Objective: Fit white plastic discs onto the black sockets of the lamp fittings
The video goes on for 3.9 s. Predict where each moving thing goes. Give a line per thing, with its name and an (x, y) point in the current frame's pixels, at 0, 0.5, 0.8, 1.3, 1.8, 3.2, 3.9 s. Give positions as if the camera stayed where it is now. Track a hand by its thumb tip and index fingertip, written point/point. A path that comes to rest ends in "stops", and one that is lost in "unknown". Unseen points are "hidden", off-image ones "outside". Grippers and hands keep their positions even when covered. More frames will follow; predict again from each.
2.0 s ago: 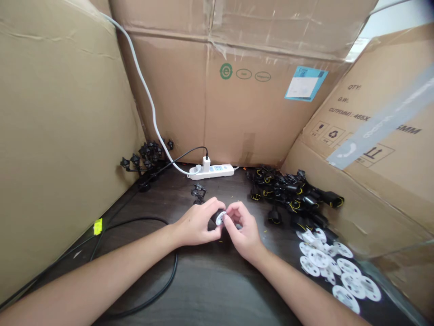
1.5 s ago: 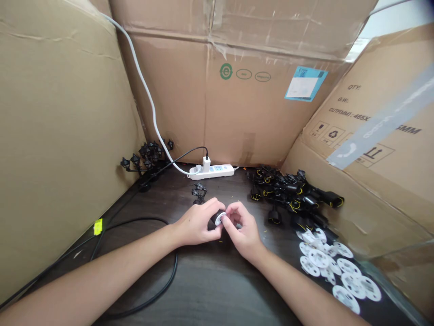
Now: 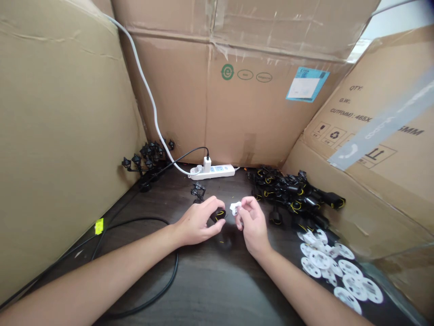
white plastic disc: (235, 208) (229, 217) (224, 221) (224, 217) (222, 212) (222, 213) (220, 211)
left hand: (222, 220)/(224, 213) (211, 219)/(220, 212) (214, 219)/(221, 212) (220, 223)/(224, 211) (219, 217)/(222, 207) (221, 221)/(223, 208) (218, 219)/(221, 205)
right hand: (236, 205)/(242, 208) (229, 213)/(235, 215) (225, 219)/(229, 219) (226, 214)/(230, 217) (223, 220)/(221, 216) (223, 220)/(222, 219) (227, 217)/(218, 215)

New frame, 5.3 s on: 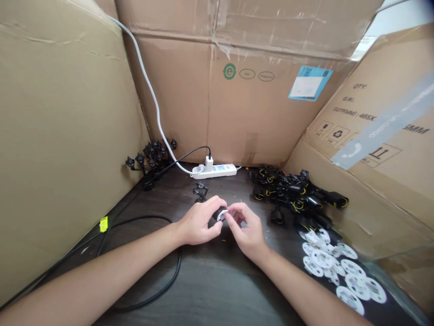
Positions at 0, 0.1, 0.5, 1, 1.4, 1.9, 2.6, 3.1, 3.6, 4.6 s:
black lamp fitting with socket: (217, 214) (217, 214) (216, 214) (216, 214) (217, 216) (219, 219) (220, 224) (219, 228) (220, 224) (220, 224)
white plastic disc: (222, 215) (223, 215) (222, 214) (222, 215) (222, 216) (224, 220) (226, 226) stops
left hand: (219, 222)/(226, 212) (220, 221)/(226, 212) (219, 220)/(225, 212) (222, 220)/(226, 212) (221, 220)/(225, 214) (224, 226)/(227, 218) (225, 234)/(229, 223) (222, 233)/(228, 225) (224, 230)/(228, 223) (224, 230)/(229, 224)
right hand: (227, 214)/(227, 214) (227, 214)/(226, 214) (226, 215)/(224, 216) (229, 215)/(228, 218) (226, 215)/(228, 219) (227, 216)/(232, 224) (229, 220)/(234, 230) (227, 224)/(234, 231) (228, 224)/(232, 236) (229, 225)/(234, 238)

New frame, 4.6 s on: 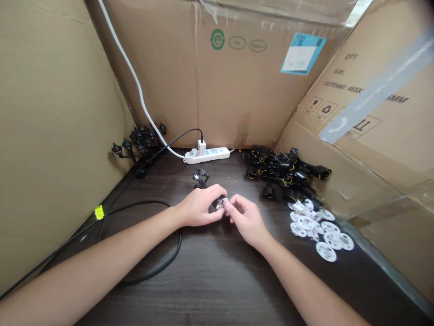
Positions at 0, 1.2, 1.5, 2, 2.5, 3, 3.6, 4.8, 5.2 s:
right hand: (224, 202)/(229, 214) (223, 204)/(231, 214) (222, 205)/(230, 211) (224, 202)/(232, 214) (223, 203)/(231, 213) (224, 202)/(232, 215) (224, 201)/(231, 214) (224, 201)/(227, 212) (228, 200)/(230, 204)

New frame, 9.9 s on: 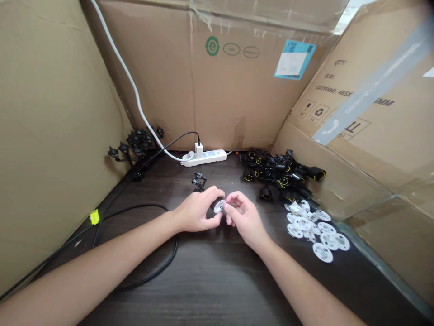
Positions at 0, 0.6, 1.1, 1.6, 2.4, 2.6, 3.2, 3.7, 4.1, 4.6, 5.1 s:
black lamp fitting with socket: (214, 205) (215, 207) (216, 207) (216, 205) (216, 204) (216, 202) (215, 200) (216, 197) stops
white plastic disc: (219, 206) (222, 206) (222, 207) (222, 205) (222, 203) (221, 201) (220, 201) (231, 196) (229, 198) (228, 200) (226, 201)
left hand: (218, 213)/(223, 201) (223, 211)/(226, 201) (221, 210)/(226, 201) (220, 210)/(227, 199) (221, 210)/(226, 198) (221, 209)/(225, 196) (219, 208)/(222, 197) (217, 205)/(220, 195) (218, 204)/(220, 193) (218, 202)/(219, 190) (220, 205)/(221, 193)
right hand: (222, 203)/(228, 205) (223, 203)/(229, 203) (223, 207)/(229, 204) (218, 211)/(226, 202) (218, 209)/(225, 201) (220, 208)/(223, 201) (220, 210)/(222, 198) (229, 198)/(235, 195) (229, 197)/(234, 197) (225, 202)/(235, 200) (222, 205)/(233, 201)

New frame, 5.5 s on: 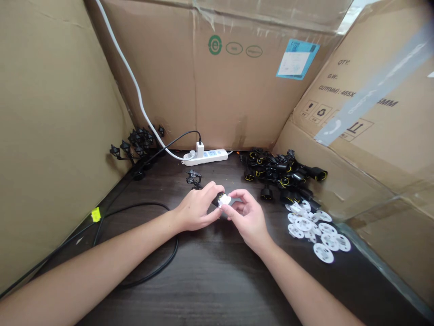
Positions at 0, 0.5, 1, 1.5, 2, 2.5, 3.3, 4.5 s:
black lamp fitting with socket: (218, 198) (217, 199) (217, 200) (217, 202) (217, 203) (216, 202) (216, 203) (216, 207)
left hand: (223, 205)/(223, 195) (221, 204)/(223, 197) (221, 205)/(224, 197) (217, 206)/(224, 199) (216, 207)/(222, 200) (217, 207)/(222, 201) (220, 207)/(222, 201) (220, 210)/(223, 206)
right hand: (221, 205)/(229, 199) (223, 204)/(227, 202) (226, 200)/(226, 202) (224, 201)/(227, 204) (223, 202)/(228, 208) (224, 202)/(228, 207) (223, 201)/(228, 209) (224, 205)/(230, 212)

